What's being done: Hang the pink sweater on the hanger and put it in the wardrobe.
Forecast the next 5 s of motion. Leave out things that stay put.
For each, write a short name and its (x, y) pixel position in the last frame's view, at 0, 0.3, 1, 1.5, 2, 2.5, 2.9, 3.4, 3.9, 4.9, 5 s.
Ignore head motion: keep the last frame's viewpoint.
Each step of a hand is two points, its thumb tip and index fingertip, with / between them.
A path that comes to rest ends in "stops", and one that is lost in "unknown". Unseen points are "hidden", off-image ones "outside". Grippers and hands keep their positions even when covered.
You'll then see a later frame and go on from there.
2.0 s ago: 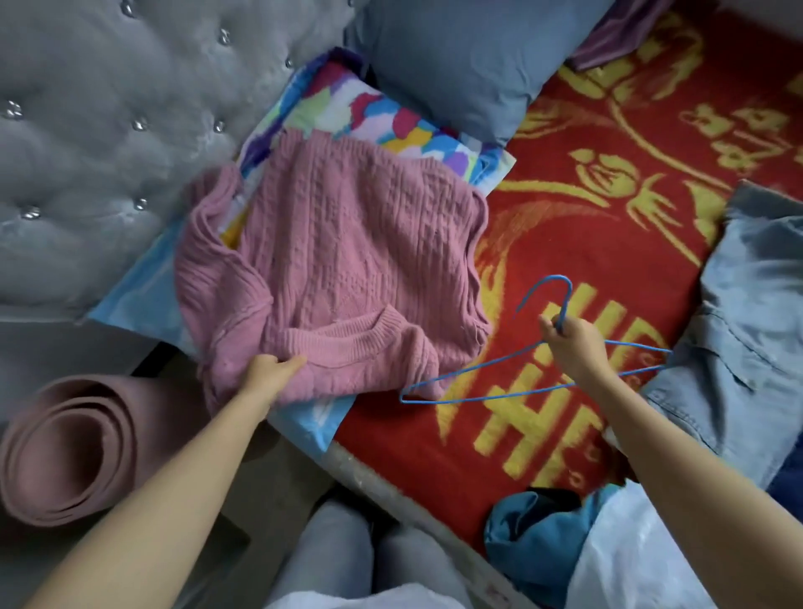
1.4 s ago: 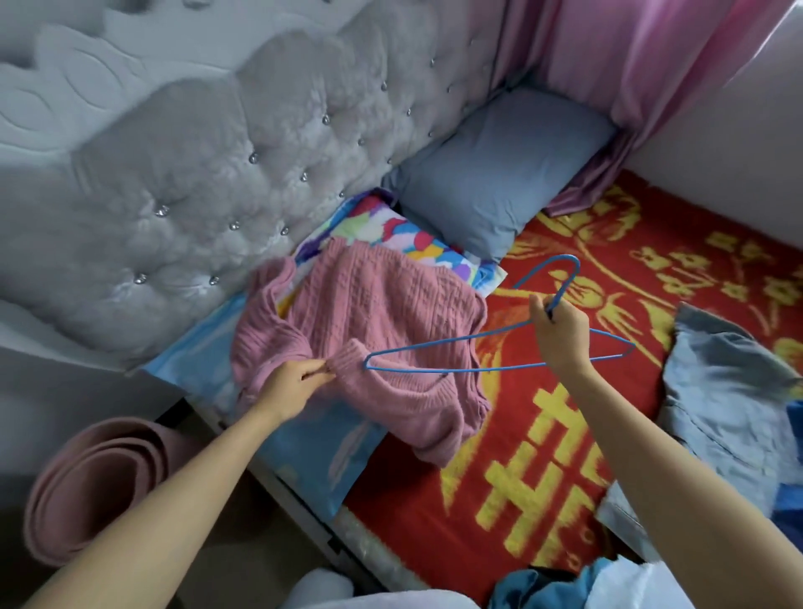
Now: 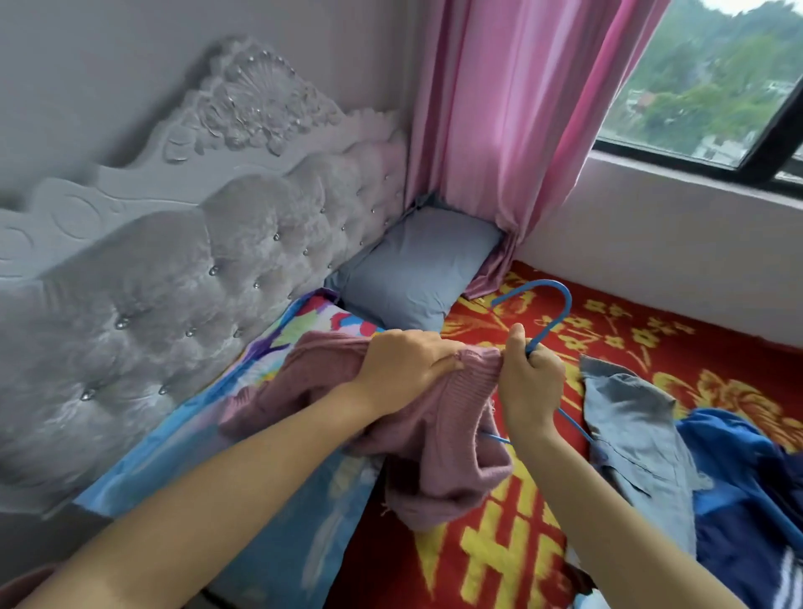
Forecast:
pink knit sweater: (401, 427) (401, 417) (352, 385) (355, 388) (383, 405) (409, 367) (392, 358) (366, 443) outside hidden hidden
blue wire hanger: (533, 354) (505, 335) (433, 182) (341, 180) (475, 195) (512, 163) (476, 107) (430, 173) hidden hidden hidden
left hand: (464, 361)/(463, 344) (447, 329)/(429, 325) (364, 218)/(361, 217) (277, 203)/(280, 197) (404, 200)/(382, 203) (297, 177)/(303, 168) (267, 157)/(277, 177) (144, 273)/(157, 301) unknown
right hand: (516, 324)/(511, 373) (532, 297)/(517, 306) (486, 393)/(497, 383) (583, 279)/(595, 277) (511, 211)/(493, 234) (525, 201)/(544, 221) (500, 149)/(498, 176) (446, 209)/(458, 234) outside unknown

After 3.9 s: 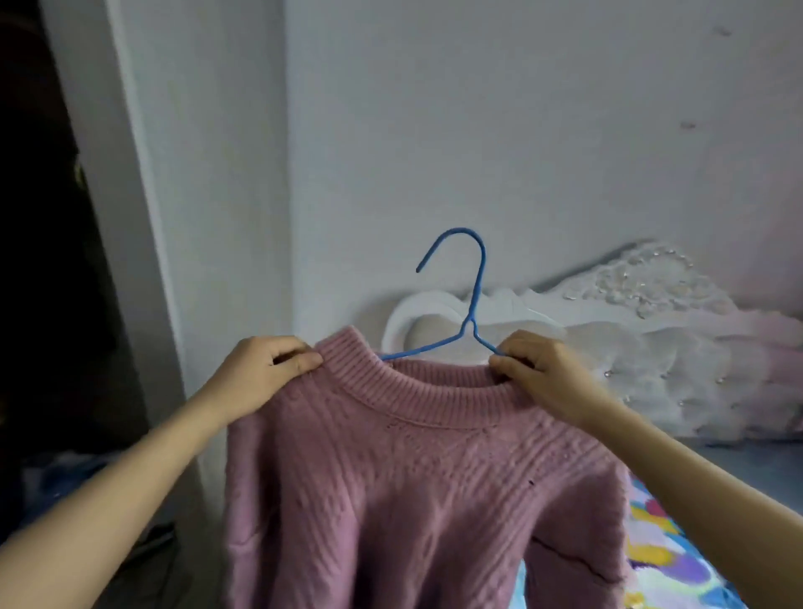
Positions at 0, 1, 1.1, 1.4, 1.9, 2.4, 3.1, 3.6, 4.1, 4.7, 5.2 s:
pink knit sweater: (414, 496) outside outside outside outside outside outside outside stops
blue wire hanger: (469, 331) outside outside outside outside outside outside outside stops
left hand: (320, 359)/(322, 367) outside outside outside outside outside outside outside outside outside outside
right hand: (489, 358)/(495, 375) outside outside outside outside outside outside outside (72, 128)/(93, 115) (97, 166)/(109, 156) (115, 166)/(128, 149)

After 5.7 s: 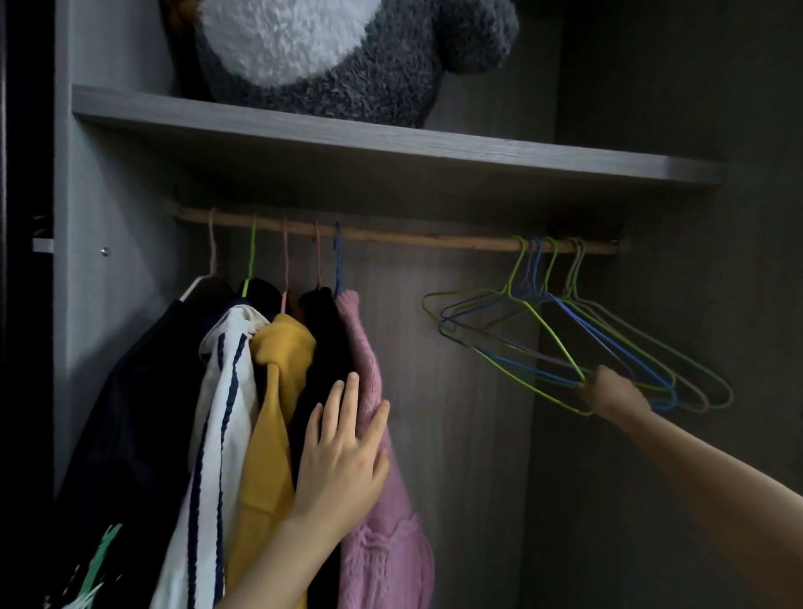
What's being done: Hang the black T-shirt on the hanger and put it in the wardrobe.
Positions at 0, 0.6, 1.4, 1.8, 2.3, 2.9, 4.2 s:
lime green hanger: (514, 320) (464, 303) outside hidden hidden hidden outside
left hand: (373, 473)/(375, 415) (396, 453)/(399, 418) outside unknown
right hand: (575, 386)/(593, 390) (553, 350)/(543, 349) unknown

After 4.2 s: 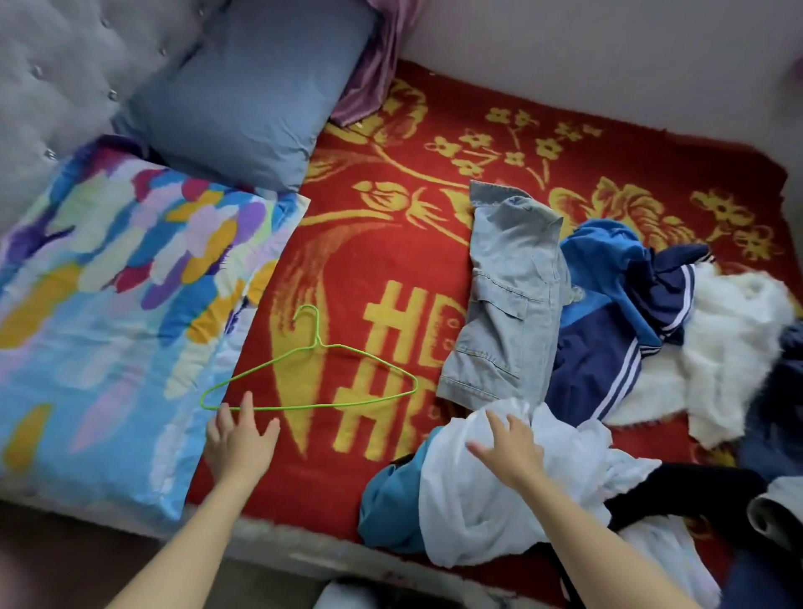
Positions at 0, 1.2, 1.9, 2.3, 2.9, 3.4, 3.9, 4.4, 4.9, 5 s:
black and teal T-shirt: (395, 502) (460, 465) (605, 341) (620, 304) (505, 397) (526, 412) (575, 365) (693, 181) (490, 389) (489, 433)
white garment: (502, 496) (620, 495) (593, 444) stops
left hand: (273, 419)/(243, 394) (428, 397)/(431, 393) outside outside (474, 233)/(459, 252) (493, 404)/(425, 310) (595, 329)/(454, 258) unknown
right hand: (468, 437)/(487, 407) (758, 469)/(764, 449) (689, 260)/(713, 252) (758, 155)/(757, 157) (424, 368)/(439, 361) (546, 262)/(559, 272) outside unknown

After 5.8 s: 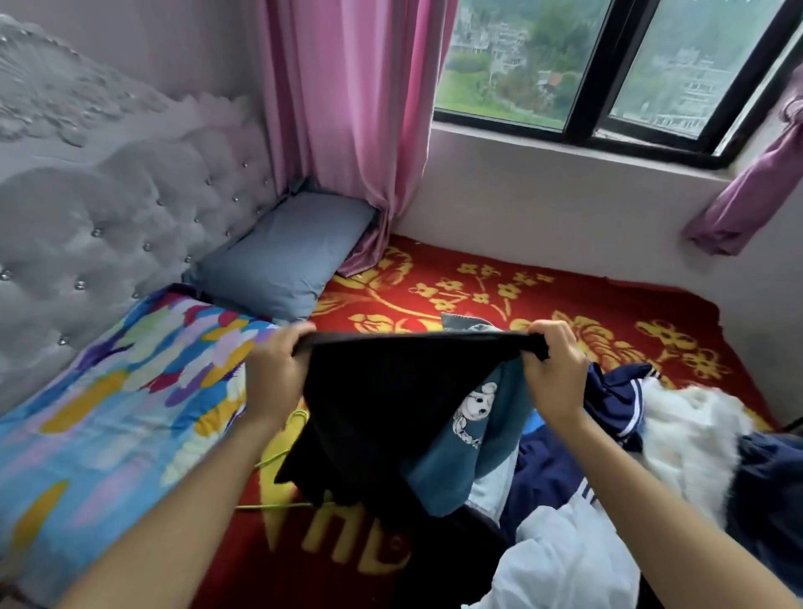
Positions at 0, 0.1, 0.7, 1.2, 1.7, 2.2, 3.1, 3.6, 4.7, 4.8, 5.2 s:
lime green hanger: (270, 477) (270, 477) (270, 477) (270, 477) (270, 477) (226, 389) (218, 355) (263, 368) (497, 410) (501, 417) (486, 478)
black and teal T-shirt: (401, 414) (396, 380) (349, 449) (302, 521) (274, 508) (285, 498) (284, 497) (280, 496) (324, 477) (329, 476) (341, 478)
left hand: (305, 346)/(311, 329) (288, 263)/(294, 243) (245, 399)/(252, 392) (222, 521)/(208, 530) (219, 500)/(206, 512) (220, 503)/(219, 500) (224, 495)/(223, 491) (239, 461)/(242, 456) (310, 351)/(321, 343) (325, 356)/(338, 347) (404, 374)/(399, 372)
right hand: (531, 352)/(528, 335) (537, 309)/(536, 290) (449, 379)/(456, 352) (380, 502)/(385, 480) (321, 477)/(335, 464) (316, 444)/(317, 441) (312, 423)/(314, 428) (397, 390)/(388, 388) (523, 352)/(522, 372) (514, 354)/(514, 375) (444, 361)/(479, 422)

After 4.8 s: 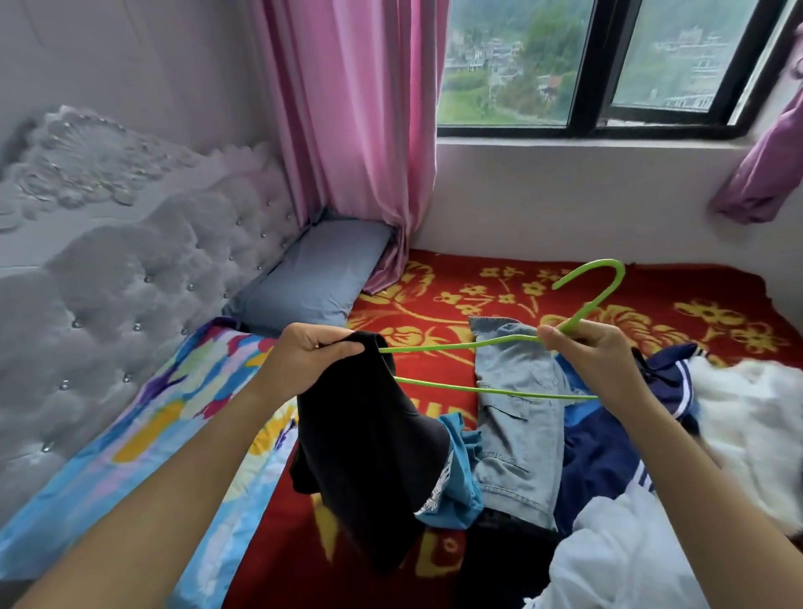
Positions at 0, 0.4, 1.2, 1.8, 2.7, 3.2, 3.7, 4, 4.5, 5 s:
lime green hanger: (521, 354) (490, 364) (374, 261) (215, 181) (246, 270) (294, 248) (222, 208) (44, 245) hidden hidden
black and teal T-shirt: (376, 452) (388, 455) (304, 435) (238, 414) (269, 431) (276, 438) (243, 428) (83, 498) hidden hidden
left hand: (362, 346)/(372, 333) (434, 354)/(431, 355) (332, 261)/(344, 250) (153, 197)/(160, 187) (208, 271)/(204, 248) (254, 265)/(255, 252) (42, 321)/(45, 300) outside unknown
right hand: (538, 327)/(541, 347) (471, 338)/(510, 387) (476, 374)/(458, 358) (413, 398)/(429, 387) (467, 320)/(460, 315) (378, 263)/(394, 270) (311, 221)/(316, 244) (156, 250)/(179, 279) unknown

